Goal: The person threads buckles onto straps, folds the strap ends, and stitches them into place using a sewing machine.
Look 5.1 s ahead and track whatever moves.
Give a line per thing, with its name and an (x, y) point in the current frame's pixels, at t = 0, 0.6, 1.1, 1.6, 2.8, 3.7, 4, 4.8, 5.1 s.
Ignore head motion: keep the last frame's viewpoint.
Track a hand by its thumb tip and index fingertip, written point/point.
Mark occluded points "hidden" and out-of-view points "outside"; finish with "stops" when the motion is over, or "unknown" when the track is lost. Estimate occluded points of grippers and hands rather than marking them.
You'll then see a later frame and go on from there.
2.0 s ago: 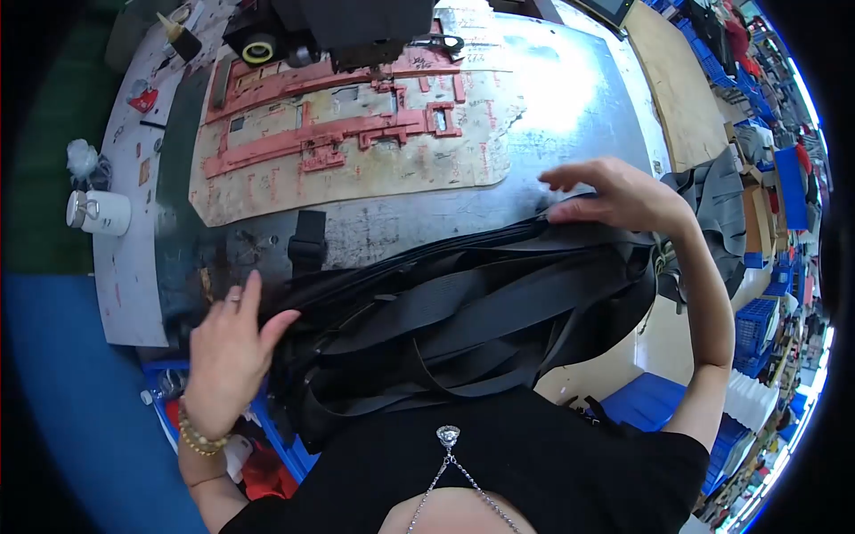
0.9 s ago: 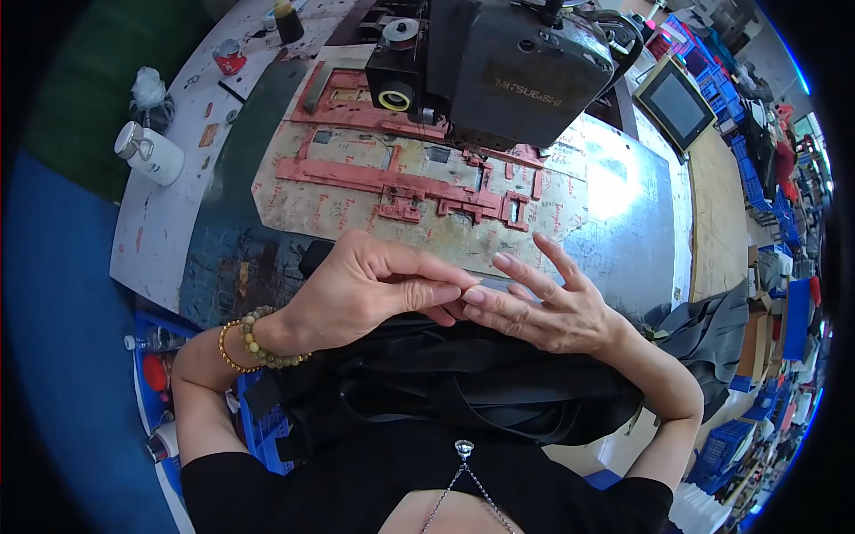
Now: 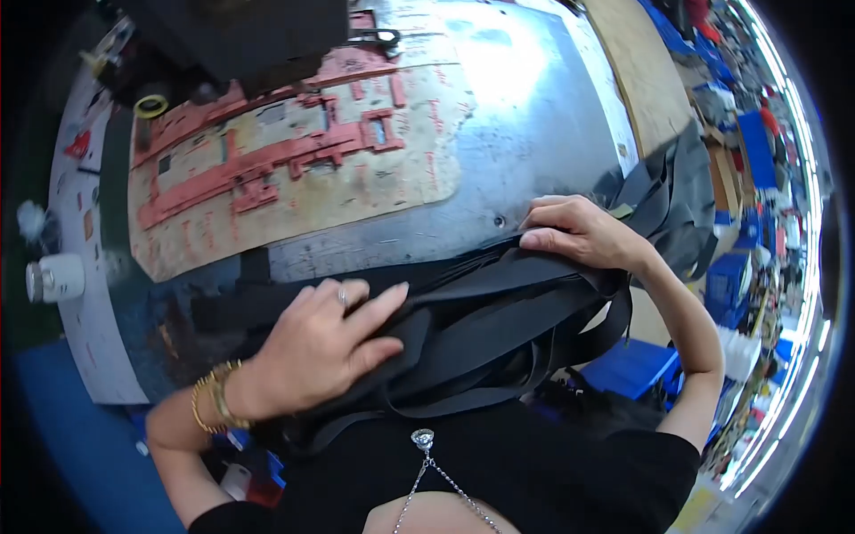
bundle of black webbing straps: (481, 320) (458, 357) (434, 362) (440, 340) stops
black strap with buckle: hidden (563, 252) (385, 346) (341, 329) (442, 219) (366, 203) (378, 228) (370, 216) (367, 198)
left hand: (392, 349)/(389, 295) (453, 305)/(463, 281) (318, 414)/(323, 403) (250, 395)/(242, 380) (362, 252)/(349, 247) (318, 197)/(306, 189) (316, 238)/(302, 221) (312, 220)/(304, 224) (316, 202)/(312, 208)
right hand: (527, 248)/(524, 244) (583, 222)/(570, 163) (481, 299)/(445, 302) (476, 288)/(441, 279) (414, 181)/(400, 147) (353, 210)/(360, 214) (360, 203)/(359, 211) (366, 198)/(361, 195) (365, 168)/(360, 171)

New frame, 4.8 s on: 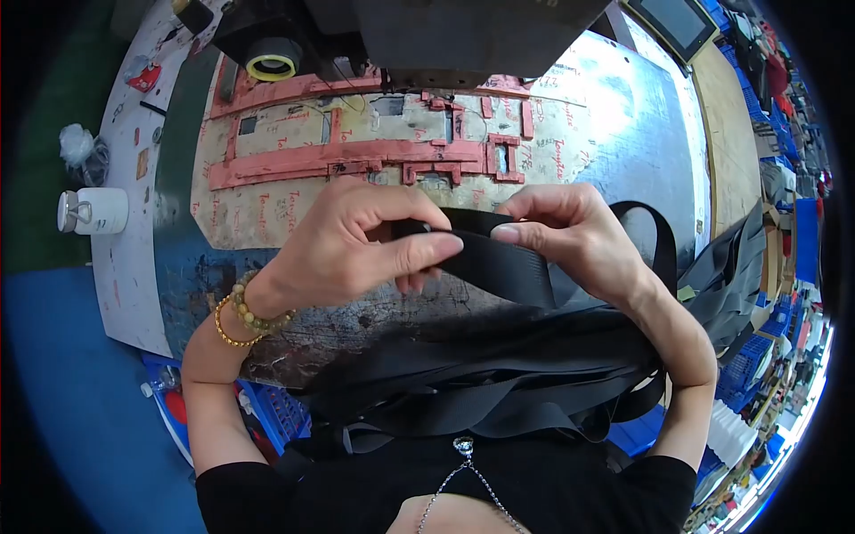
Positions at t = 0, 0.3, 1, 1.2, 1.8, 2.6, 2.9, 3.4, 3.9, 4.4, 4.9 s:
black strap with buckle: (501, 264) (502, 241) (504, 221) (505, 230) (492, 254) (467, 168) (462, 119) (459, 123) (472, 121) (447, 119) (458, 118)
left hand: (440, 252)/(430, 254) (449, 234)/(442, 239) (468, 216)/(462, 221) (472, 210)/(465, 211) (447, 238)/(462, 210) (427, 174)/(441, 162) (409, 142)/(430, 129) (396, 145)/(427, 132) (405, 152)/(434, 132) stops
right hand: (498, 242)/(492, 236) (509, 214)/(498, 212) (479, 198)/(465, 180) (480, 205)/(472, 188) (486, 246)/(483, 243) (461, 150)/(462, 167) (454, 115)/(462, 120) (456, 120)/(462, 121) (479, 120)/(495, 122) (476, 157)/(459, 140) (501, 150)/(463, 128)

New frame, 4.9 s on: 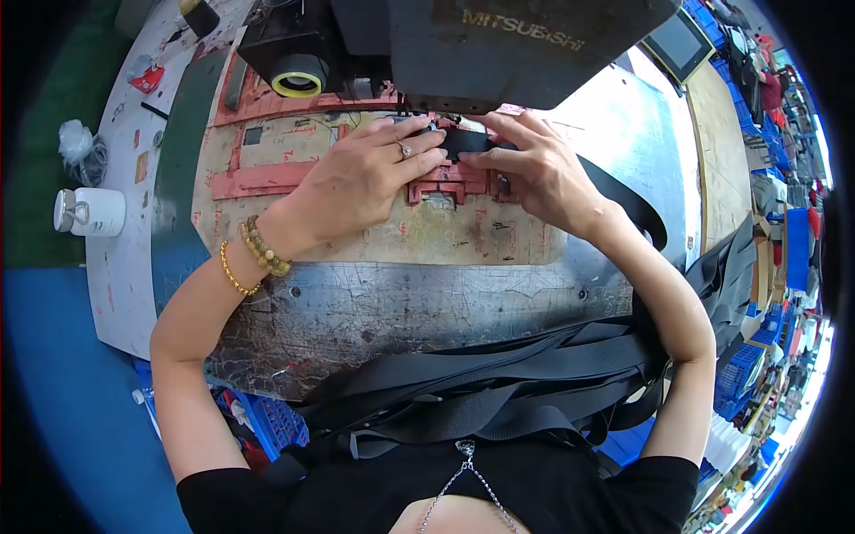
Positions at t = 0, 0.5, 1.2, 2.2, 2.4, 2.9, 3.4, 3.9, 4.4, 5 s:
black strap with buckle: (468, 142) (454, 140) (455, 135) (457, 130) (474, 189) (682, 248) (678, 227) stops
black strap with buckle: hidden hidden hidden hidden hidden hidden (535, 370) (564, 278) (478, 258) (523, 287)
left hand: (407, 176)/(435, 152) (397, 167)/(433, 152) (407, 154)/(433, 140) (402, 150)/(425, 122) (408, 189)/(426, 158) (497, 350)/(508, 325) (495, 400)/(495, 379) (486, 345)/(491, 339) (387, 307)/(386, 296) (469, 280)/(463, 270)
right hand: (503, 171)/(468, 149) (507, 176)/(467, 153) (491, 167)/(471, 153) (489, 152)/(469, 140) (500, 170)/(482, 164) (673, 190)/(678, 173) (581, 371)/(579, 356) (609, 276)/(609, 264) (594, 201)/(601, 167) (494, 214)/(484, 206)

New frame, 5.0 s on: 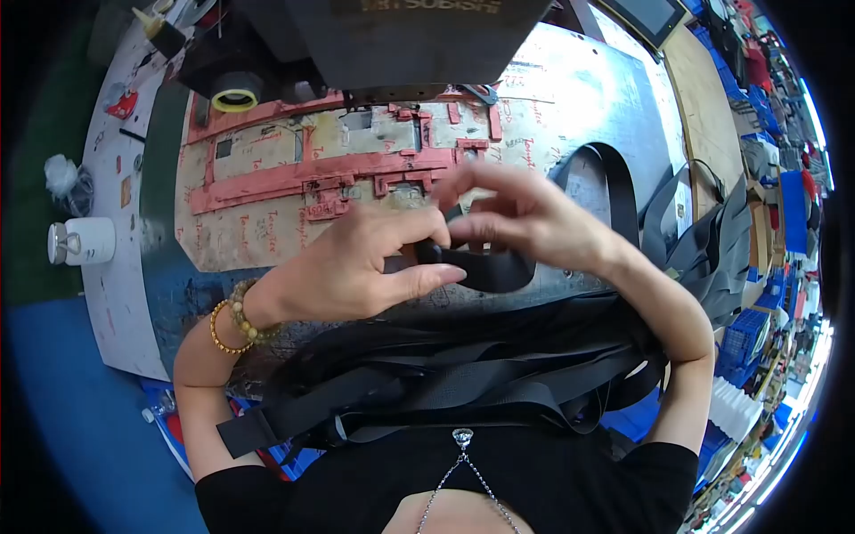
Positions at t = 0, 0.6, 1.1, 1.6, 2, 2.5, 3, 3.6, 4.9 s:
black strap with buckle: (492, 271) (462, 254) (457, 266) (463, 273) (427, 235) (424, 140) (429, 136) (431, 133) (414, 125)
left hand: (436, 268)/(428, 259) (405, 257)/(405, 255) (427, 258)/(428, 249) (423, 262)/(437, 242) (405, 232)/(418, 211) (391, 151)/(404, 136) (379, 155)/(397, 143) (379, 161)/(405, 143) (396, 164)/(402, 133)
right hand: (453, 198)/(443, 192) (459, 228)/(442, 212) (455, 244)/(448, 231) (455, 267)/(459, 267) (442, 236)/(446, 237) (422, 129)/(429, 146) (420, 123)/(436, 139) (452, 128)/(445, 99) (460, 141)/(429, 126)

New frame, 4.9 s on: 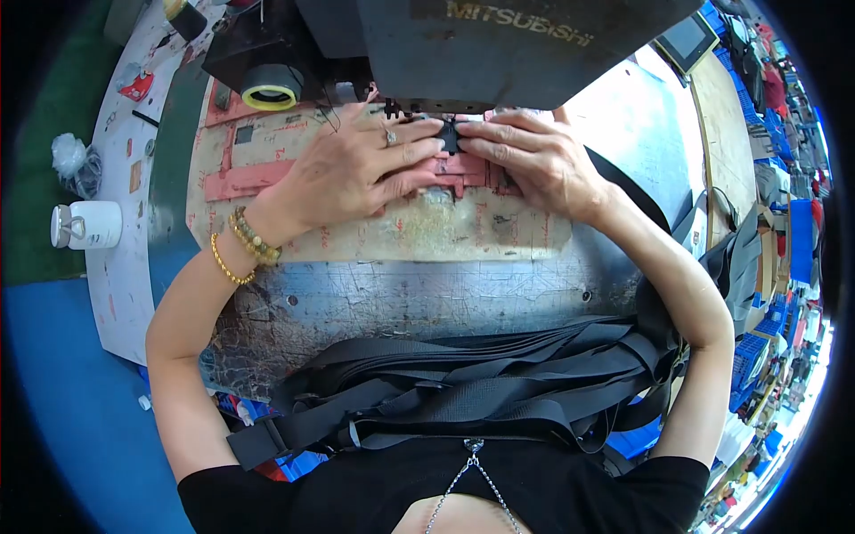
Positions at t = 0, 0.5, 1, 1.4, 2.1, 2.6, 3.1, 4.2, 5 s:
black strap with buckle: (452, 135) (450, 132) (474, 137) (657, 228) (685, 227) stops
black strap with buckle: hidden hidden hidden hidden (610, 339) (609, 325) (597, 344) (665, 262) (545, 256)
left hand: (429, 174)/(438, 142) (418, 164)/(423, 141) (410, 159)/(424, 134) (453, 288)/(466, 274) (550, 372)/(573, 363) (513, 403)/(518, 393) (514, 417)/(517, 408) (645, 245)/(649, 224) (506, 243)/(531, 214)
right hand: (495, 155)/(466, 137) (498, 143)/(461, 129) (506, 139)/(483, 117) (658, 213)/(665, 219) (653, 351)/(653, 331) (634, 317)/(639, 299) (614, 287)/(619, 271) (634, 314)/(658, 250) (551, 248)/(560, 241)

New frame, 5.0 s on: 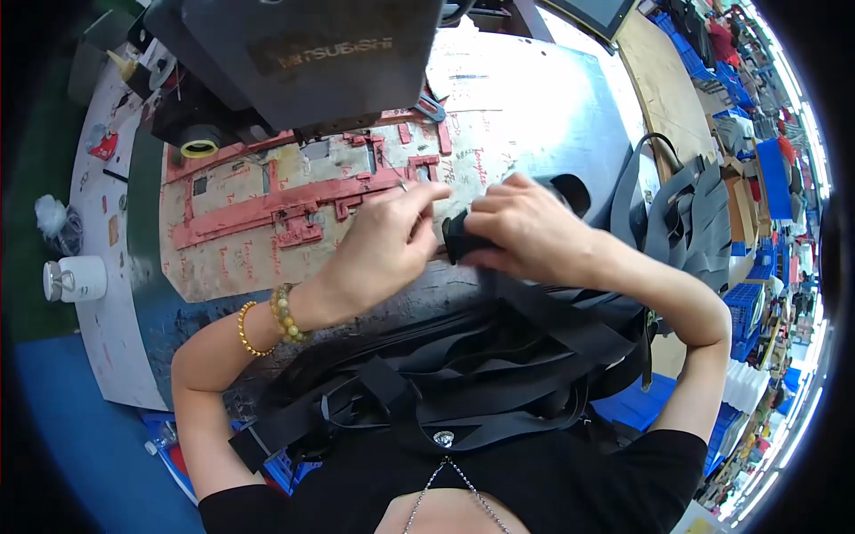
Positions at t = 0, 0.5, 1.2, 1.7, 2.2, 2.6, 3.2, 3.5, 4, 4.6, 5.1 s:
black strap with buckle: (470, 240) (427, 261) (410, 269) (400, 275) (409, 274) (381, 249) (374, 156) (378, 155) (382, 155) (367, 157) (368, 146)
left hand: (430, 234)/(448, 204) (376, 275)/(381, 242) (369, 278)/(355, 270) (366, 280)/(345, 252) (366, 270)/(376, 243) (355, 253)/(363, 230) (344, 181)/(352, 166) (339, 186)/(352, 168) (342, 189)/(354, 167) (348, 187)/(354, 165) (349, 183)/(350, 161)
right hand: (475, 231)/(484, 224) (388, 224)/(390, 224) (380, 251)/(372, 234) (392, 259)/(387, 244) (402, 269)/(409, 271) (397, 249)/(399, 254) (372, 144)/(376, 156) (378, 149)/(386, 160) (375, 146)/(393, 142) (400, 179)/(380, 161) (412, 157)/(386, 147)

